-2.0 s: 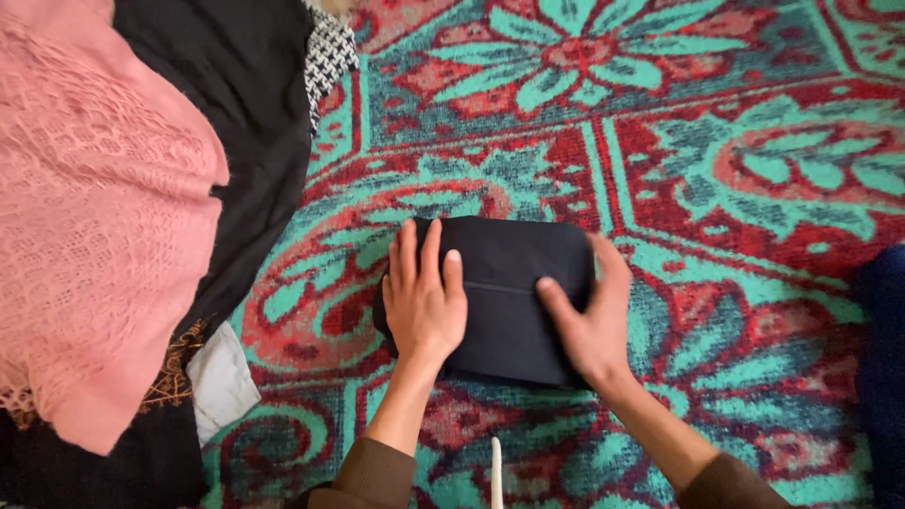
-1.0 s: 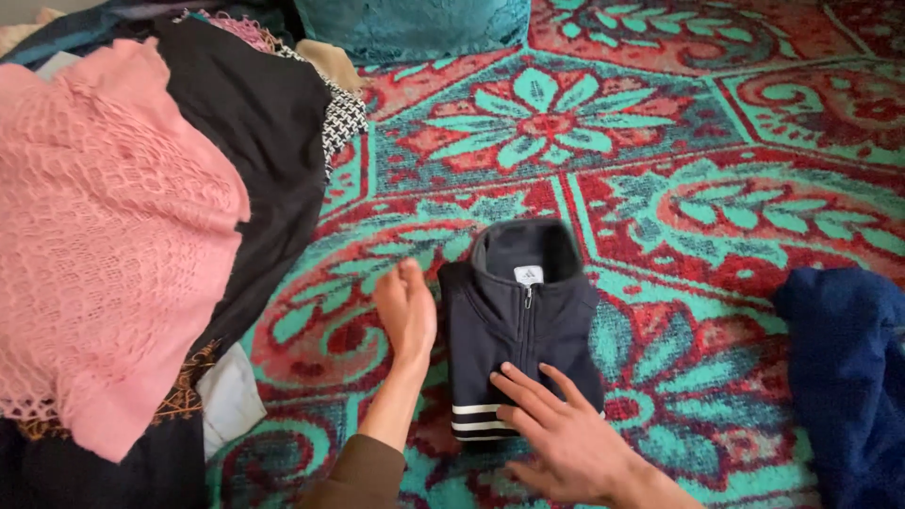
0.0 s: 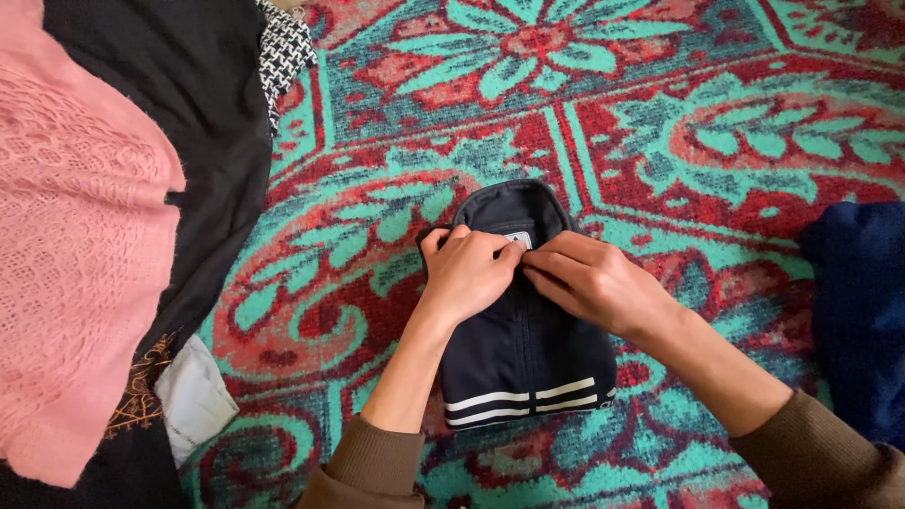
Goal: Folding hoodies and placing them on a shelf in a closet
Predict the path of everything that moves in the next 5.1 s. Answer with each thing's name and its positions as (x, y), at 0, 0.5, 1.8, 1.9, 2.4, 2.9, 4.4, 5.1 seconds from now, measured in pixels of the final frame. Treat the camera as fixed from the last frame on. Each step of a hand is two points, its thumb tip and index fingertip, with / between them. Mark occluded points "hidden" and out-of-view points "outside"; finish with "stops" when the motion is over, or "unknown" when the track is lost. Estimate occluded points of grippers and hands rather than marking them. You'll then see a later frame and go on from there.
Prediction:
dark navy zip jacket with white stripes: (520, 314) (514, 314) (516, 306) (515, 305) (509, 298) (518, 280) hidden hidden
left hand: (517, 246)/(516, 270) (515, 250)/(518, 261) (530, 331)/(419, 247) (527, 333)/(418, 248) (494, 308)/(401, 274) (474, 276)/(487, 276) unknown
right hand: (529, 275)/(526, 263) (518, 297)/(525, 301) (512, 257)/(520, 251) (513, 263)/(513, 260) (532, 319)/(534, 267) (569, 289)/(578, 241) unknown

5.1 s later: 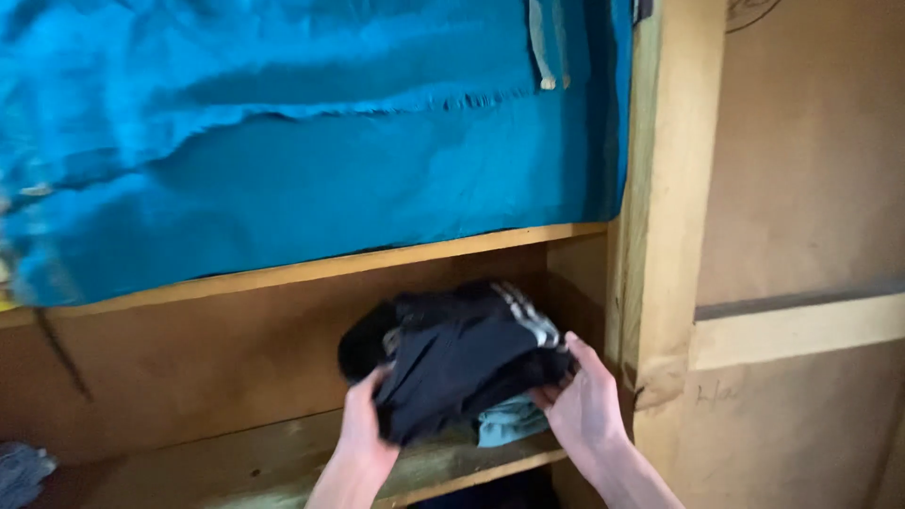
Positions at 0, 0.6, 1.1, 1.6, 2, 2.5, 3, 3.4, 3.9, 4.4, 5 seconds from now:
dark navy zip jacket with white stripes: (455, 361) (518, 334) (506, 344) (512, 346) (509, 353) (509, 353) hidden hidden hidden hidden hidden
left hand: (392, 367)/(411, 364) (454, 316)/(404, 340) (496, 330)/(496, 327) (475, 331)/(464, 321) (434, 394)/(436, 388) outside unknown
right hand: (569, 336)/(550, 337) (546, 405)/(584, 370) (494, 324)/(498, 312) (520, 364)/(534, 338) (514, 425)/(511, 402) outside unknown

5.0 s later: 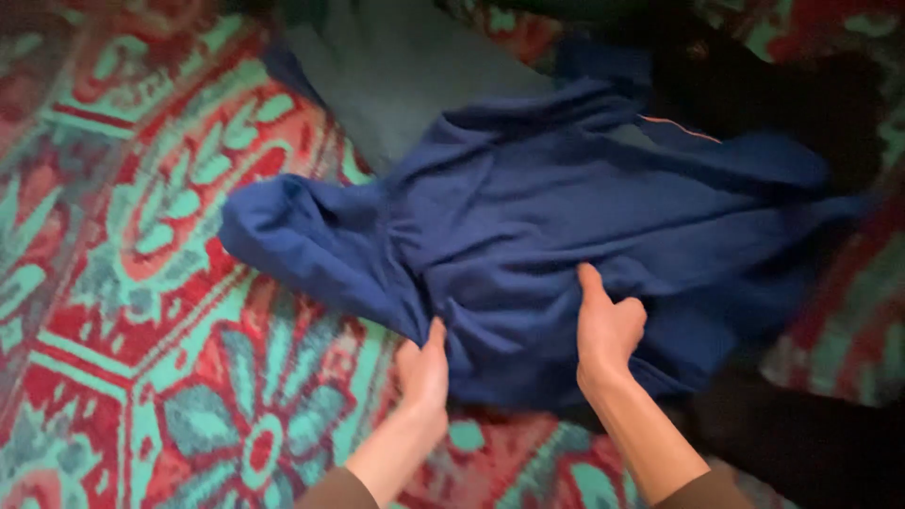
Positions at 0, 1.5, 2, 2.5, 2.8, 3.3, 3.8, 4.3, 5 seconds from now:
blue hoodie: (552, 254) (66, 428) (161, 406) (243, 389) (266, 360) (253, 353) (255, 366) (234, 376) (239, 389)
left hand: (437, 322)/(431, 325) outside outside outside (20, 445)/(16, 448) (27, 454)/outside outside outside outside
right hand: (585, 266)/(608, 300) (137, 430)/(217, 371) (272, 354)/(312, 329) (238, 270)/(239, 265) (202, 269)/(195, 235) (208, 225)/(212, 171) (297, 291)/(352, 270) (340, 326)/(392, 299) (248, 474)/(226, 418)

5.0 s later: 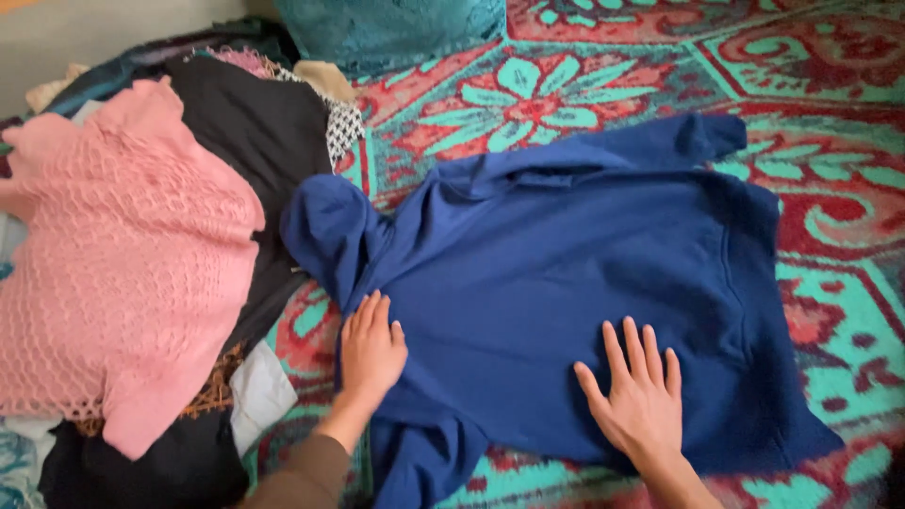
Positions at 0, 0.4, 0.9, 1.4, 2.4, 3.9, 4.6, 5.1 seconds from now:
blue hoodie: (552, 304) (551, 289) (550, 255) (525, 200) (516, 253) (544, 297) (537, 300) (541, 303)
left hand: (394, 325)/(385, 298) (467, 240)/(485, 238) (460, 201)/(463, 201) (468, 198)/(444, 165) (403, 185)/(394, 190) (556, 480)/(520, 431) (444, 425)/(455, 431) (409, 302)/(395, 268)
right hand: (579, 372)/(609, 325) (565, 255)/(562, 242) (595, 151)/(595, 192) (525, 4)/(553, 26) (583, 171)/(587, 156) (615, 497)/(623, 445) (743, 471)/(724, 463) (608, 331)/(625, 296)

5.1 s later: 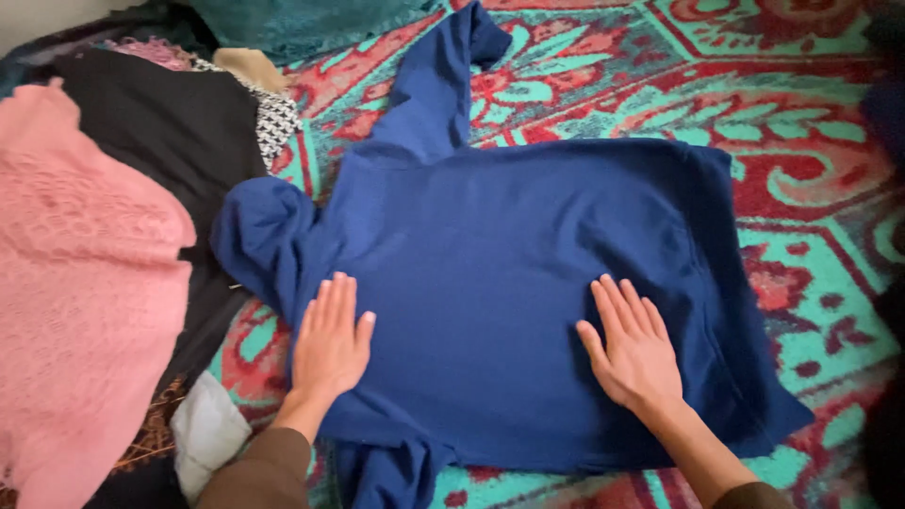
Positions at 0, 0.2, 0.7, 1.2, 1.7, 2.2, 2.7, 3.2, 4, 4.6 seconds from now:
blue hoodie: (509, 304) (494, 301) (521, 260) (496, 210) (448, 149) (453, 154) (446, 163) (450, 206) (459, 240) (489, 282)
left hand: (369, 317)/(349, 281) (374, 297)/(357, 270) (442, 246)/(437, 208) (412, 156)/(404, 142) (418, 153)/(412, 140) (414, 149)/(396, 111) (412, 151)/(395, 115) (409, 155)/(409, 128) (366, 141)/(351, 122) (367, 277)/(352, 244)
right hand: (580, 326)/(595, 286) (588, 310)/(597, 284) (678, 199)/(682, 175) (607, 160)/(603, 149) (437, 28)/(436, 29) outside (462, 67)/(459, 38) (446, 130)/(436, 115) (490, 162)/(496, 123) (572, 253)/(601, 217)

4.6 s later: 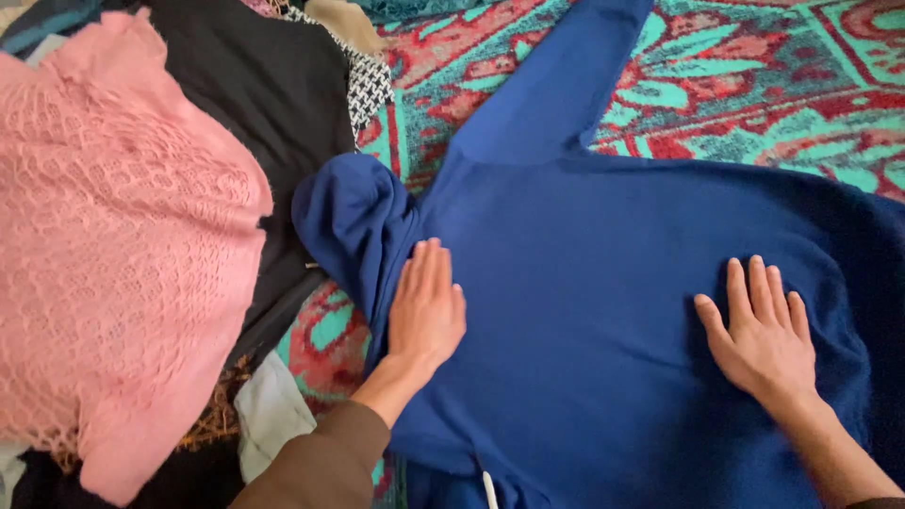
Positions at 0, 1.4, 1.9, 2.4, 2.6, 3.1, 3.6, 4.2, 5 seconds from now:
blue hoodie: (594, 318) (612, 297) (629, 337) (613, 319) (599, 307) (680, 430) outside (574, 436) (570, 505)
left hand: (455, 288)/(444, 249) (666, 330)/(660, 287) (458, 421)/(450, 383) outside outside outside outside outside outside
right hand: (698, 302)/(734, 263) (671, 335)/(662, 289) (703, 410)/(720, 358) (483, 465)/(468, 417) (481, 478)/(468, 421) outside outside outside outside

